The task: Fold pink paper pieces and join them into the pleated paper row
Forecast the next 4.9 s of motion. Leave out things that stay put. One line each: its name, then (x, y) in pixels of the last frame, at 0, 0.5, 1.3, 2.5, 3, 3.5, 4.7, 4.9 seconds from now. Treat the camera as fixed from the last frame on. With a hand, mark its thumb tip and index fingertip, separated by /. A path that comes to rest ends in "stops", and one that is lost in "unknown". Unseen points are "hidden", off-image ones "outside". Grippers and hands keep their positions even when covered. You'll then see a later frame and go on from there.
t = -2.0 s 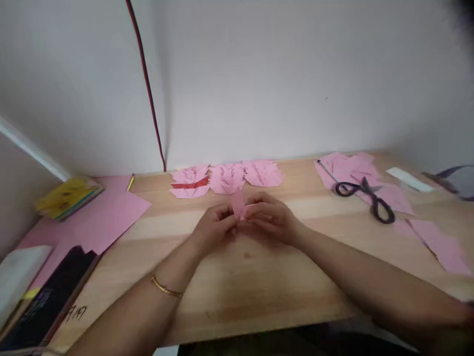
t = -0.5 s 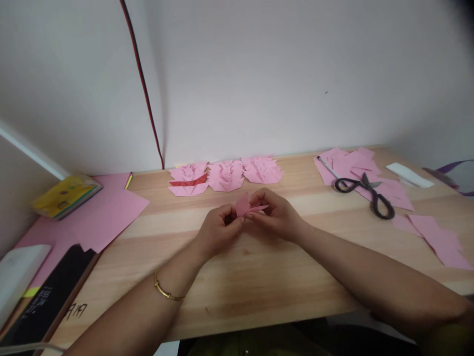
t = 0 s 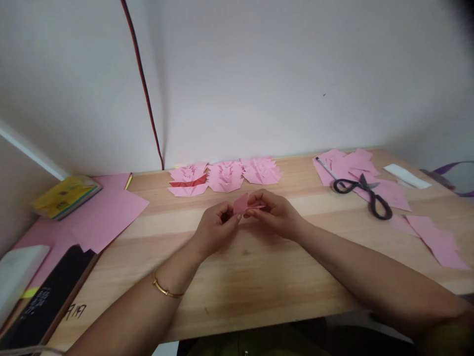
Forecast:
small folded pink paper: (242, 206) (239, 203) (245, 208) (254, 214) stops
right hand: (248, 212)/(248, 205) (252, 207)/(244, 200) (245, 218)/(241, 211) (250, 219)/(250, 218) (249, 219)/(248, 218) (245, 221)/(245, 213) (252, 205)/(245, 219) (251, 206)/(244, 217)

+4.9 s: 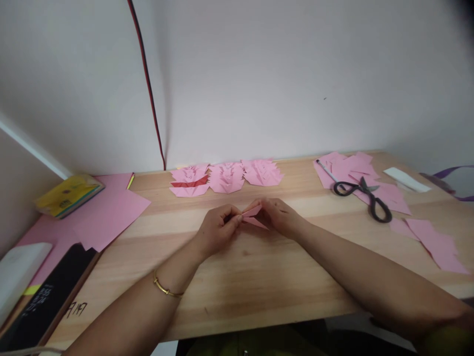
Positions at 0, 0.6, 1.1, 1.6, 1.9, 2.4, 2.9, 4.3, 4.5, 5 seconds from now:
right hand: (251, 207)/(244, 218) (248, 219)/(250, 221) (250, 217)/(252, 220) (246, 218)/(247, 217) (247, 216)/(244, 215) (247, 220)/(244, 217) (249, 220)/(250, 222) (253, 212)/(245, 215) (247, 216)/(249, 219) (249, 216)/(247, 214)

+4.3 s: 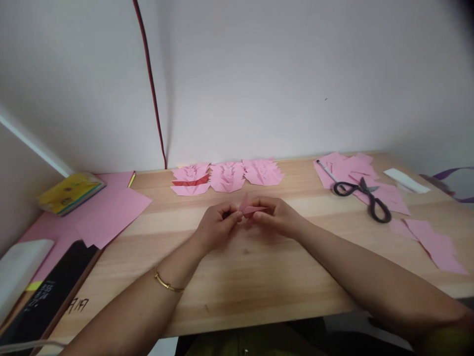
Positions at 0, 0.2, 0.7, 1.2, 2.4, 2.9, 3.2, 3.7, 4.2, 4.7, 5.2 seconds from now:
small folded pink paper: (248, 208) (249, 208) (252, 210) (252, 209) (247, 206) (245, 204) (238, 198) (238, 200) (235, 200) (233, 203) (230, 213)
left hand: (244, 214)/(241, 222) (247, 216)/(243, 224) (249, 217)/(246, 223) (248, 215)/(248, 206) (248, 216)/(246, 218) (247, 214)/(243, 215) (246, 212)/(237, 208) (242, 207)/(232, 203) (240, 209)/(228, 205) (236, 211)/(228, 206) (230, 210)/(226, 203)
right hand: (255, 211)/(246, 214) (248, 215)/(250, 218) (250, 215)/(248, 213) (253, 211)/(250, 194) (251, 211)/(248, 214) (249, 208)/(251, 212) (241, 192)/(243, 195) (239, 196)/(241, 197) (237, 196)/(236, 191) unknown

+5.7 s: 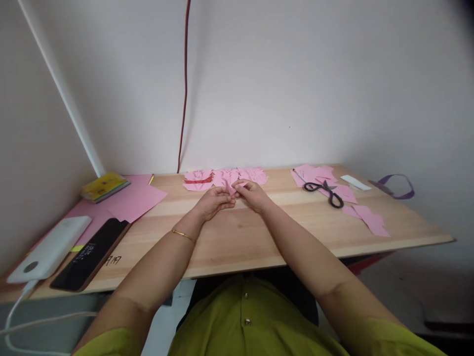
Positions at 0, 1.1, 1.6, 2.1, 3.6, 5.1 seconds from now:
right hand: (234, 187)/(233, 187) (236, 187)/(235, 183) (235, 188)/(235, 176) (231, 193)/(232, 191) stops

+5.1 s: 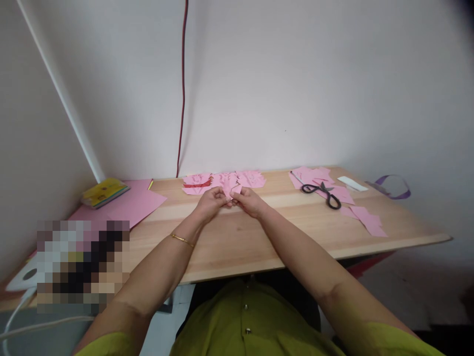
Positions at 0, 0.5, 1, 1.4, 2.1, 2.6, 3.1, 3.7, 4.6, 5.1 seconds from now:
left hand: (235, 199)/(228, 196) (231, 194)/(227, 196) (228, 194)/(224, 195) (226, 194)/(222, 194) (227, 192)/(224, 195) (230, 193)/(226, 196) (233, 200)/(229, 197) stops

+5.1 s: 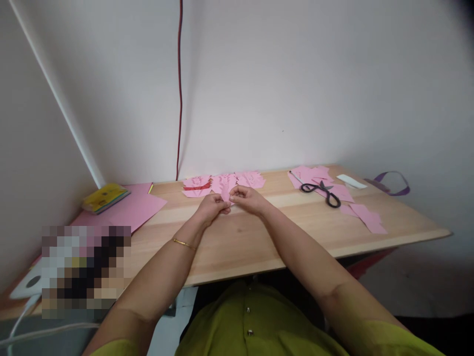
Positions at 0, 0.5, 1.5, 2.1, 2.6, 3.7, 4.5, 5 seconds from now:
left hand: (234, 204)/(228, 203) (232, 200)/(227, 200) (231, 196)/(224, 200) (230, 196)/(226, 201) (229, 195)/(225, 199) (235, 202)/(229, 201) (232, 203)/(231, 202) (233, 206)/(229, 205)

